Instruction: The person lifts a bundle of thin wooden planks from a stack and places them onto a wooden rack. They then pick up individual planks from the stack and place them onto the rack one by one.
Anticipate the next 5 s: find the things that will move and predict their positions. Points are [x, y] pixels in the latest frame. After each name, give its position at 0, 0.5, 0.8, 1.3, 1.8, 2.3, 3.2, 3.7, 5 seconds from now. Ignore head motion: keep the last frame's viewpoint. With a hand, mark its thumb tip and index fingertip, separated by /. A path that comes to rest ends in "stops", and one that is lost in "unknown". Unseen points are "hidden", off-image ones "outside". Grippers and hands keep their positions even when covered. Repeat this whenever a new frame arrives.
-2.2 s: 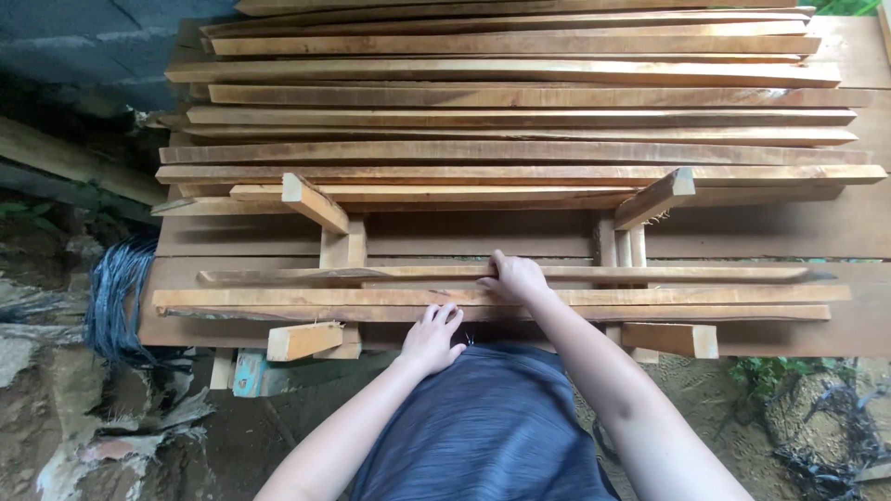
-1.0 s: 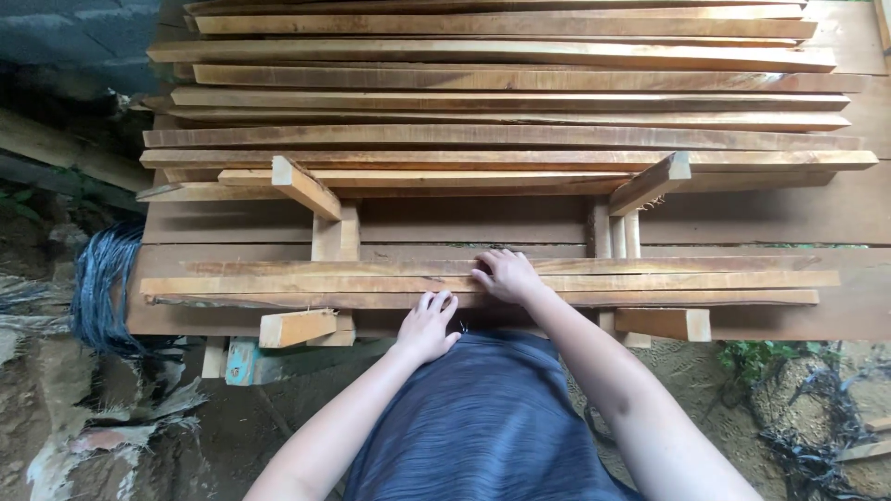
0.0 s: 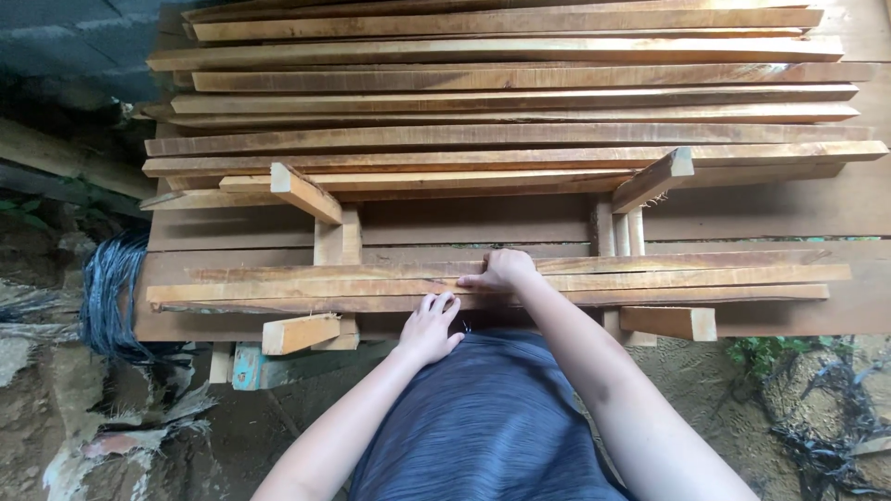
left hand: [461, 337]/[455, 302] [459, 336]/[455, 302] [459, 336]/[455, 302] [453, 304]/[452, 285] [456, 313]/[437, 268] [456, 316]/[437, 267] [448, 320]/[437, 264] [443, 319]/[438, 259] [453, 305]/[441, 263]
right hand: [458, 284]/[490, 273] [458, 280]/[488, 271] [461, 287]/[489, 271] [458, 285]/[475, 277] [459, 280]/[488, 268] [463, 291]/[489, 273] [463, 280]/[490, 269] [514, 314]/[526, 253] [514, 302]/[528, 254]

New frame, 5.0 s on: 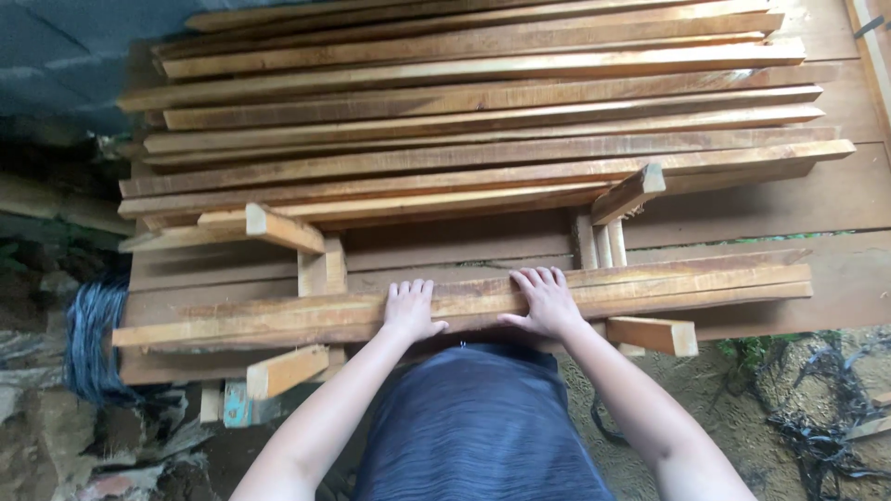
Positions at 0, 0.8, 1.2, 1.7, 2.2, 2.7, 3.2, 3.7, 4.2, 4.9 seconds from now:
reddish-brown plank with a dark end: [494, 97] [492, 96] [486, 122] [493, 131] stops
long pale wooden plank: [466, 71] [466, 71] [466, 71] [471, 78] [476, 88] [471, 267] [469, 299] [470, 308] [478, 317] [476, 314]
left hand: [442, 326]/[428, 285] [414, 145]/[396, 97] [417, 105]/[397, 126] [413, 105]/[390, 82] [404, 114]/[396, 84] [415, 292]/[408, 264] [421, 321]/[414, 301] [426, 332]/[421, 310] [425, 338]/[421, 317] [436, 333]/[427, 310]
right hand: [501, 320]/[512, 271] [516, 135]/[526, 81] [506, 91]/[534, 104] [504, 95]/[513, 64] [536, 105]/[540, 67] [539, 272]/[549, 241] [525, 311]/[530, 289] [527, 327]/[528, 300] [526, 330]/[527, 307] [507, 324]/[515, 303]

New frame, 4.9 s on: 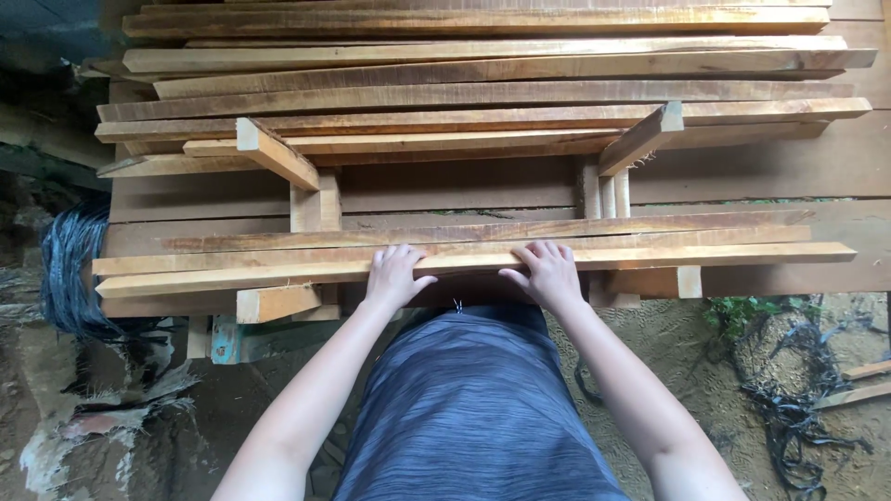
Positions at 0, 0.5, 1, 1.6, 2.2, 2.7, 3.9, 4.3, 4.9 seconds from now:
long pale wooden plank: [473, 263] [472, 260] [474, 260] [472, 255] [472, 228] [474, 202] [470, 189] stops
pair of thin wooden planks: hidden hidden hidden hidden hidden hidden outside outside [476, 5]
left hand: [430, 280]/[422, 257] [424, 276]/[419, 256] [418, 280]/[418, 260] [432, 268]/[433, 250] [429, 238]/[427, 221] [427, 215]/[428, 193] outside outside outside
right hand: [505, 273]/[514, 252] [511, 274]/[513, 250] [508, 278]/[518, 258] [494, 263]/[509, 244] [491, 238]/[505, 219] [495, 212]/[495, 186] outside outside outside

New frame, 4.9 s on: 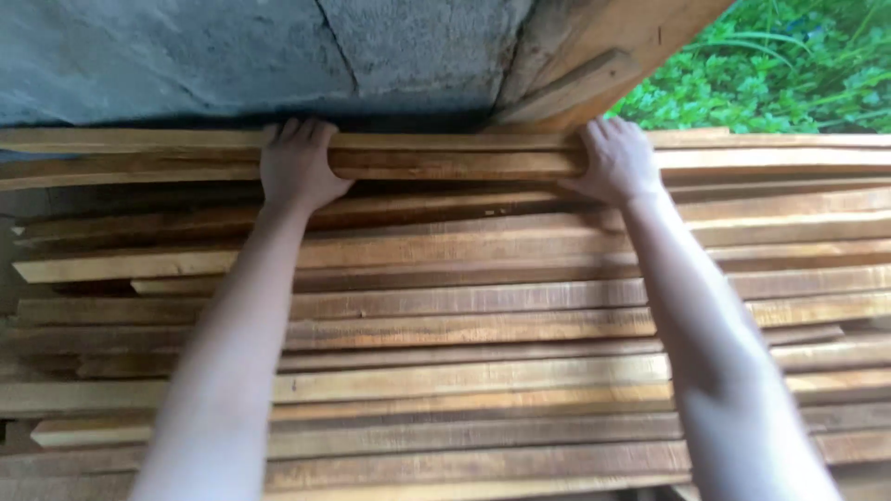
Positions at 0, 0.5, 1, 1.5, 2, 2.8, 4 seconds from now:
pair of thin wooden planks: [466, 154] [471, 307] [471, 307] [471, 307] [471, 307] [471, 307] hidden
small bundle of brown planks: [473, 203] [473, 203] [453, 197] [449, 196] [446, 203] [473, 431] [476, 441]
wooden plank with dark bark edge: hidden hidden hidden hidden hidden [476, 414] outside
left hand: [346, 173]/[331, 136] [353, 286]/[328, 234] [376, 226]/[337, 182] [382, 230]/[348, 183] [365, 242]/[334, 174] [386, 446]/[354, 395] outside
right hand: [558, 188]/[582, 136] [594, 272]/[610, 226] [518, 213]/[541, 168] [523, 219]/[547, 171] [555, 236]/[577, 176] [550, 427]/[581, 390] outside

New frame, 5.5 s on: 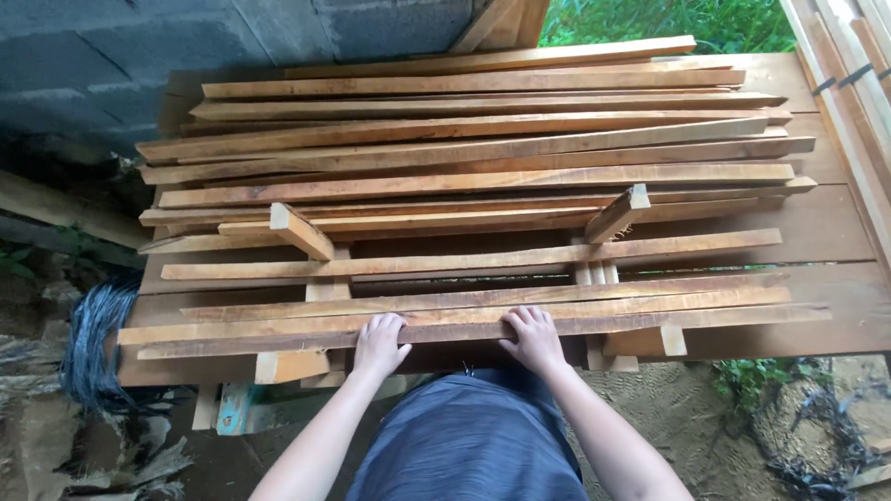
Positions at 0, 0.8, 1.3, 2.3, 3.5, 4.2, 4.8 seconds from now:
left hand: [408, 349]/[404, 328] [419, 348]/[417, 328] [418, 343]/[414, 324] [417, 343]/[412, 324] [437, 348]/[435, 322] [440, 345]/[444, 324] [445, 308]/[437, 307]
right hand: [503, 343]/[504, 320] [504, 344]/[504, 320] [502, 339]/[505, 318] [489, 339]/[490, 318] [477, 343]/[482, 319] [458, 278]/[465, 261] [479, 230]/[487, 214]

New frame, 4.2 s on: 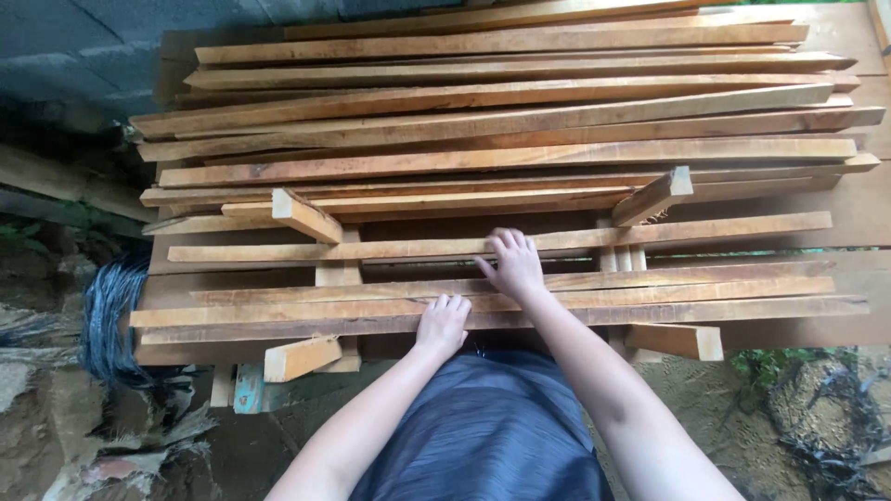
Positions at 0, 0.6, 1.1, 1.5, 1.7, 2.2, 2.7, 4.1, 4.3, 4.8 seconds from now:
orange wooden plank with a knot: [504, 157] [504, 157] [504, 159] [491, 154] [481, 194] [489, 300] stops
left hand: [460, 331]/[464, 311] [466, 295]/[457, 293] [399, 189]/[397, 157] [384, 185]/[381, 161] [384, 220]/[382, 193] [417, 311]/[411, 289] [431, 322]/[414, 285] [438, 320]/[422, 288] [437, 322]/[422, 291] [437, 318]/[428, 292]
right hand: [480, 263]/[487, 246] [504, 214]/[513, 197] [534, 173]/[538, 151] [563, 178]/[571, 146] [563, 217]/[568, 186] [521, 309]/[532, 288] [516, 308]/[529, 290] [508, 301]/[515, 285] [502, 308]/[510, 287] [496, 313]/[506, 296]

